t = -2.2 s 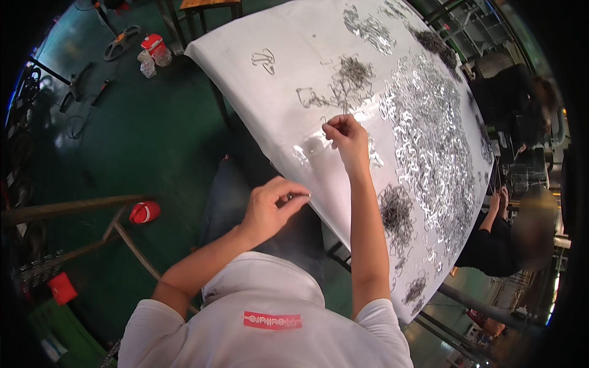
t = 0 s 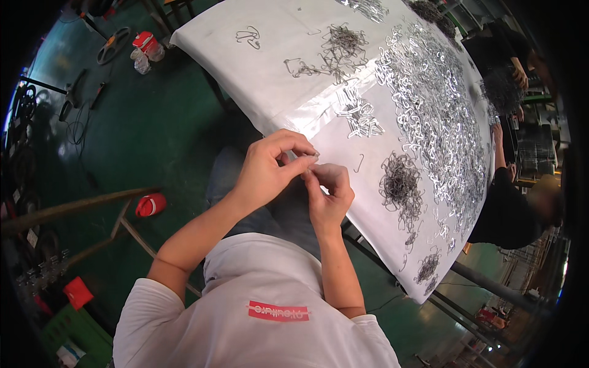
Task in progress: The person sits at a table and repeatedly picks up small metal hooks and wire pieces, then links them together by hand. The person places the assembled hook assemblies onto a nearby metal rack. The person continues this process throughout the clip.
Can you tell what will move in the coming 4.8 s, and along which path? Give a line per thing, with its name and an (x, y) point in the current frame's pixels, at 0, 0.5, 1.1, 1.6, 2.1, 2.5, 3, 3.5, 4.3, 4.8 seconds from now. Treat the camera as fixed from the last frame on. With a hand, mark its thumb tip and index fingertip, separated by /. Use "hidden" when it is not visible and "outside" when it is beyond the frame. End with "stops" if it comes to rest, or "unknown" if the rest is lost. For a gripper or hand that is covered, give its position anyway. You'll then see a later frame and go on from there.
first chain of linked metal hooks and clips: (310, 163) (290, 150) (293, 163) (317, 170) (321, 175) (315, 174) (310, 166) (286, 148) (288, 153) (312, 159)
thin dark wire hook: hidden hidden (277, 65) (277, 65) (277, 65) (277, 65) (277, 65) (277, 65) (315, 136) (329, 147)
thin dark wire hook: hidden (298, 68) (330, 121) (331, 162) (328, 173) (322, 169) hidden hidden hidden hidden
flat silver metal clip: hidden hidden hidden hidden hidden (353, 109) (321, 149) (294, 146) (295, 151) (314, 157)
left hand: (309, 160)/(311, 151) (293, 155)/(294, 148) (299, 167)/(300, 159) (313, 173)/(319, 161) (354, 108)/(353, 102) (350, 113)/(353, 109) (318, 151)/(321, 144) (290, 152)/(292, 144) (290, 158)/(293, 149) (306, 160)/(314, 143)
right hand: (305, 170)/(316, 169) (297, 73)/(302, 73) (331, 125)/(333, 121) (333, 167)/(347, 162) (326, 181)/(346, 181) (322, 177)/(336, 175) (317, 166)/(333, 166) (292, 86)/(298, 86) (312, 145)/(312, 145) (323, 155)/(323, 157)

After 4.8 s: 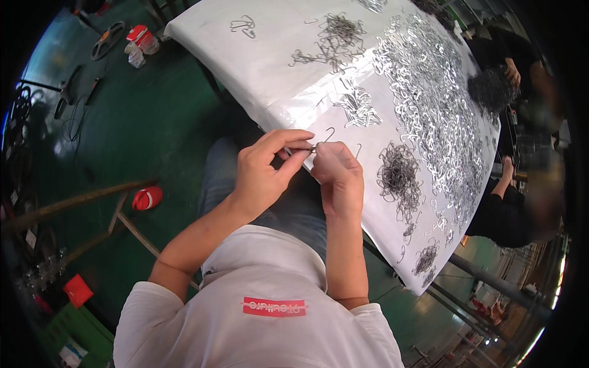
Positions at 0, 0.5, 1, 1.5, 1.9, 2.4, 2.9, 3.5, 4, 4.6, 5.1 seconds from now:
first chain of linked metal hooks and clips: (308, 151) (310, 162) (298, 173) (306, 165) (307, 157) (299, 155) (265, 135) (207, 133) (109, 116) (78, 244) (40, 298)
thin dark wire hook: (358, 150) (358, 150) (358, 150) (358, 150) (358, 150) (359, 152) (349, 141) (191, 75) hidden hidden hidden
thin dark wire hook: (326, 139) (321, 162) (304, 170) (318, 158) hidden hidden hidden hidden hidden hidden hidden
flat silver metal clip: hidden hidden (334, 101) (324, 136) (319, 144) (308, 141) hidden hidden hidden hidden hidden
left hand: (303, 152)/(310, 134) (334, 106)/(335, 100) (332, 106)/(326, 104) (321, 136)/(323, 132) (315, 145)/(318, 138) (302, 148)/(305, 142) (283, 130)/(283, 121) (190, 99)/(186, 87) (103, 124)/(77, 124) (189, 247)/(183, 247) (216, 243)/(214, 247)
right hand: (320, 147)/(319, 149) (309, 168)/(316, 168) (296, 176)/(303, 176) (311, 164)/(316, 167) (308, 161)/(313, 162) (358, 153)/(362, 152) (348, 138)/(350, 139) (196, 77)/(201, 77) (97, 94)/(105, 88) unknown

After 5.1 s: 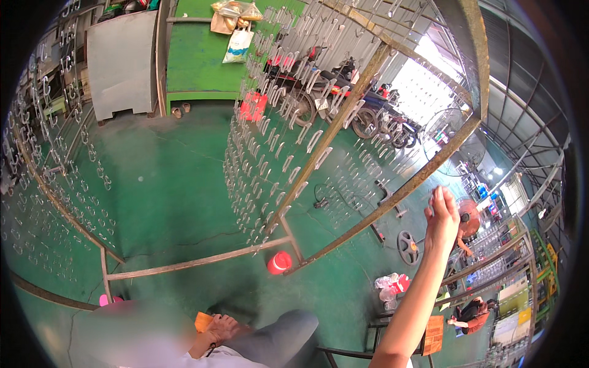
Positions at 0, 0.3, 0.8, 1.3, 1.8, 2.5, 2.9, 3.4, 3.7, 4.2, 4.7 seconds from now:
first chain of linked metal hooks and clips: (368, 216) (346, 176) (311, 131) (297, 94) (301, 89) (301, 97) hidden hidden hidden hidden hidden
right hand: (440, 190)/(439, 185) (416, 123)/(413, 120) (358, 37)/(358, 35) (331, 3)/(336, 1) outside outside/(338, 0) outside (263, 186)/(267, 178) (252, 185)/(259, 179) (259, 183)/(264, 182) (271, 184)/(276, 186)

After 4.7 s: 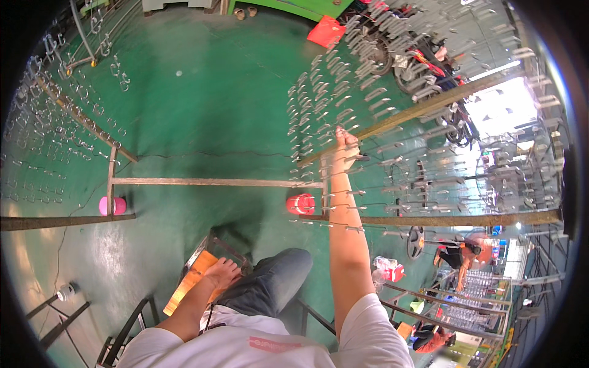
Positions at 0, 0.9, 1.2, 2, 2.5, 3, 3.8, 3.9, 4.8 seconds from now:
second chain of linked metal hooks and clips: (335, 134) (320, 361) outside outside outside outside outside outside outside
left hand: (238, 279)/(235, 273) (310, 284)/(314, 280) outside outside outside outside outside outside outside
right hand: (338, 131)/(342, 136) (316, 363)/(319, 364) outside outside outside outside outside outside outside

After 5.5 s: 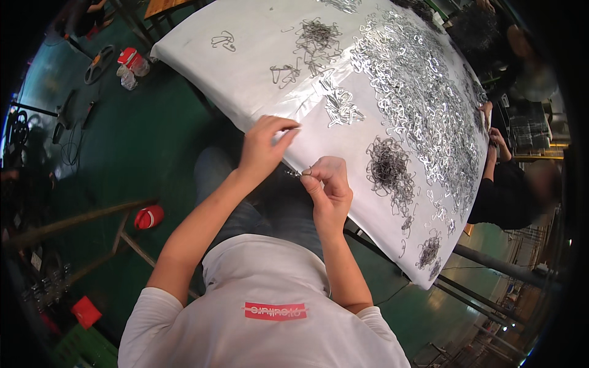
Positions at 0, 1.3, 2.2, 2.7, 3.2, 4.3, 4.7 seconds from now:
second chain of linked metal hooks and clips: (294, 173) (273, 156) (276, 162) (296, 166) (309, 170) (281, 168) (280, 163)
thin dark wire hook: hidden hidden (305, 141) (309, 162) (319, 169) (292, 160) hidden
left hand: (295, 133)/(296, 125) (273, 160)/(274, 152) (279, 167)/(280, 157) (294, 169)/(299, 153) (323, 88)/(326, 83) (289, 144)/(290, 140) (286, 147)/(289, 140)
right hand: (301, 177)/(305, 175) (301, 125)/(303, 123) (307, 144)/(304, 143) (310, 162)/(312, 158) (313, 175)/(316, 173) (290, 167)/(293, 162) (284, 164)/(288, 159)

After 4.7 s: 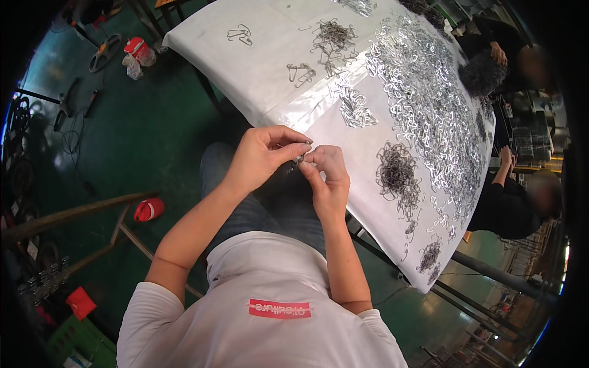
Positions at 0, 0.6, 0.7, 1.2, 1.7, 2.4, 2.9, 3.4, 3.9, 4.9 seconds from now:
second chain of linked metal hooks and clips: (296, 163) (291, 147) (287, 149) (286, 156) (299, 165) (321, 176) (312, 176) (311, 168) (292, 154) (308, 167)
left hand: (303, 148)/(306, 141) (288, 153)/(291, 146) (285, 154)/(288, 148) (285, 162)/(288, 154) (297, 169)/(301, 158) (328, 103)/(330, 97) (329, 106)/(331, 101) (312, 157)/(314, 149) (293, 160)/(296, 152) (308, 171)/(313, 160)
right hand: (300, 164)/(303, 160) (311, 137)/(313, 133) (317, 105)/(318, 102) (318, 82)/(320, 79) (319, 162)/(319, 162) (327, 181)/(334, 179) (319, 180)/(325, 179) (309, 173)/(315, 168) (318, 74)/(320, 74) (328, 169)/(326, 158)

